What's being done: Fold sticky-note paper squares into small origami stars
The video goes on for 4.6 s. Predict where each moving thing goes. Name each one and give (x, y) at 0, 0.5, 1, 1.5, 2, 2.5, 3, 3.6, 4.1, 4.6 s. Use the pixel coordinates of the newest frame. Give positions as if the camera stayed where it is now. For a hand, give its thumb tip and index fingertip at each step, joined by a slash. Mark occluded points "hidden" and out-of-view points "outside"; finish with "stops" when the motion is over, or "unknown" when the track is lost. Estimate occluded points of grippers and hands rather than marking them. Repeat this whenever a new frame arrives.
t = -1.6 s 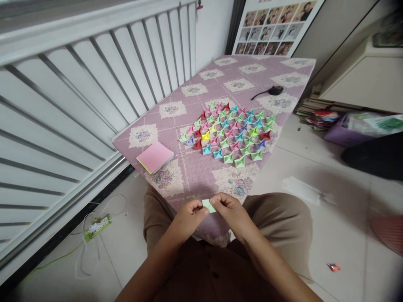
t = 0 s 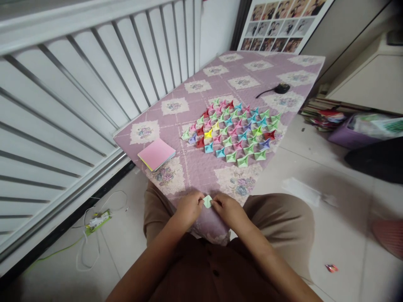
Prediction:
left hand: (203, 201)/(205, 201) (202, 199)/(204, 199) (203, 200)/(205, 200) (204, 199)/(205, 199) (203, 200)/(203, 201) (203, 203)/(202, 203) (202, 208)/(207, 202) stops
right hand: (213, 201)/(214, 206) (212, 201)/(208, 198) (213, 200)/(210, 198) (213, 200)/(209, 200) (210, 201)/(212, 205) (211, 205)/(211, 205) (214, 209)/(209, 204) (216, 209)/(209, 201) stops

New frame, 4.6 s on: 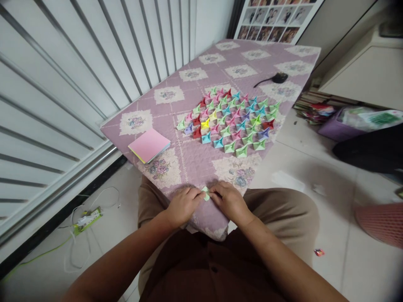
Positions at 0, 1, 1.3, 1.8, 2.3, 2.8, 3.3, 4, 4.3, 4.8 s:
left hand: (199, 201)/(204, 195) (201, 202)/(203, 197) (199, 201)/(204, 195) (199, 200)/(202, 195) (201, 204)/(206, 196) (200, 204)/(206, 197) (203, 199)/(205, 196) (203, 195)/(204, 191) stops
right hand: (210, 193)/(210, 194) (207, 195)/(211, 193) (209, 193)/(210, 193) (210, 191)/(213, 191) (212, 191)/(214, 190) (213, 191)/(213, 190) (214, 192)/(214, 191) (218, 194)/(214, 190) (221, 195)/(214, 190) (215, 196)/(212, 197)

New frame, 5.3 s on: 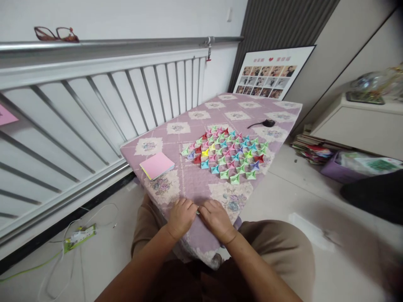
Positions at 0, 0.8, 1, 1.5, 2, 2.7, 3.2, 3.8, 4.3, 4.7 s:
left hand: (195, 210)/(193, 212) (193, 220)/(195, 221) (193, 219)/(193, 222) (193, 216)/(191, 220) (192, 214)/(190, 218) (194, 213)/(189, 214) (193, 215)/(189, 213) stops

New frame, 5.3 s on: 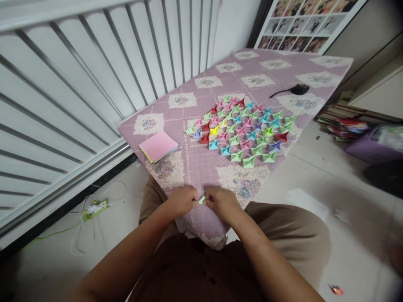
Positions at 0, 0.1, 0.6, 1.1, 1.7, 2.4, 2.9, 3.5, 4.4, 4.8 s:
right hand: (207, 200)/(209, 201) (206, 200)/(209, 201) (206, 200)/(209, 201) (209, 200)/(212, 202) (210, 202)/(212, 200) (207, 203)/(208, 203) (206, 203)/(206, 205) (213, 199)/(211, 202) (216, 200)/(214, 201) (206, 201)/(205, 199)

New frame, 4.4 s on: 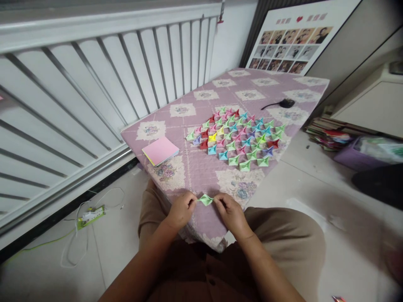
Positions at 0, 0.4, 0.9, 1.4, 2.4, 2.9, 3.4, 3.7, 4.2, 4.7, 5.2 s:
light green origami paper star: (206, 200) (203, 201) (200, 200) (203, 201) (209, 201) (209, 200) (212, 201) (213, 200) (213, 201) (212, 201) (218, 198)
left hand: (193, 201)/(196, 203) (193, 201)/(197, 203) (195, 202)/(200, 197) (199, 202)/(201, 201) (202, 202)/(204, 196) (204, 203)/(206, 199) (209, 201)/(209, 201) (211, 201)/(211, 202) (211, 200)/(211, 203) (203, 203)/(207, 198) (209, 199)/(213, 201)
right hand: (216, 200)/(214, 202) (207, 202)/(205, 200) (204, 198)/(201, 196) (208, 199)/(206, 199) (221, 200)/(216, 194) (216, 200)/(215, 198) (218, 199)/(216, 199) (219, 199)/(218, 201) (219, 199)/(218, 201) (225, 198)/(222, 199) (231, 198)/(227, 199)

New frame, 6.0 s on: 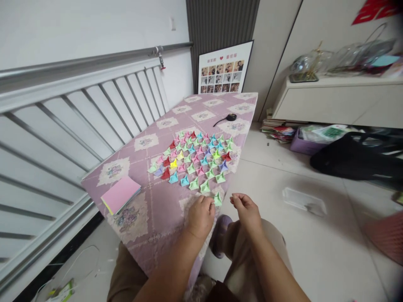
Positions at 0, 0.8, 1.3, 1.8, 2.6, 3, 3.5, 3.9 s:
left hand: (210, 204)/(214, 204) (213, 199)/(213, 193) (202, 195)/(205, 188) (202, 194)/(205, 191) (201, 194)/(205, 192) (201, 194)/(205, 192) (201, 194)/(200, 187) (200, 194)/(202, 192)
right hand: (233, 195)/(232, 197) (229, 191)/(227, 193) (227, 191)/(224, 187) (225, 193)/(223, 188) (224, 194)/(221, 190) (223, 195)/(220, 191) (228, 190)/(225, 187) (228, 182)/(225, 180)

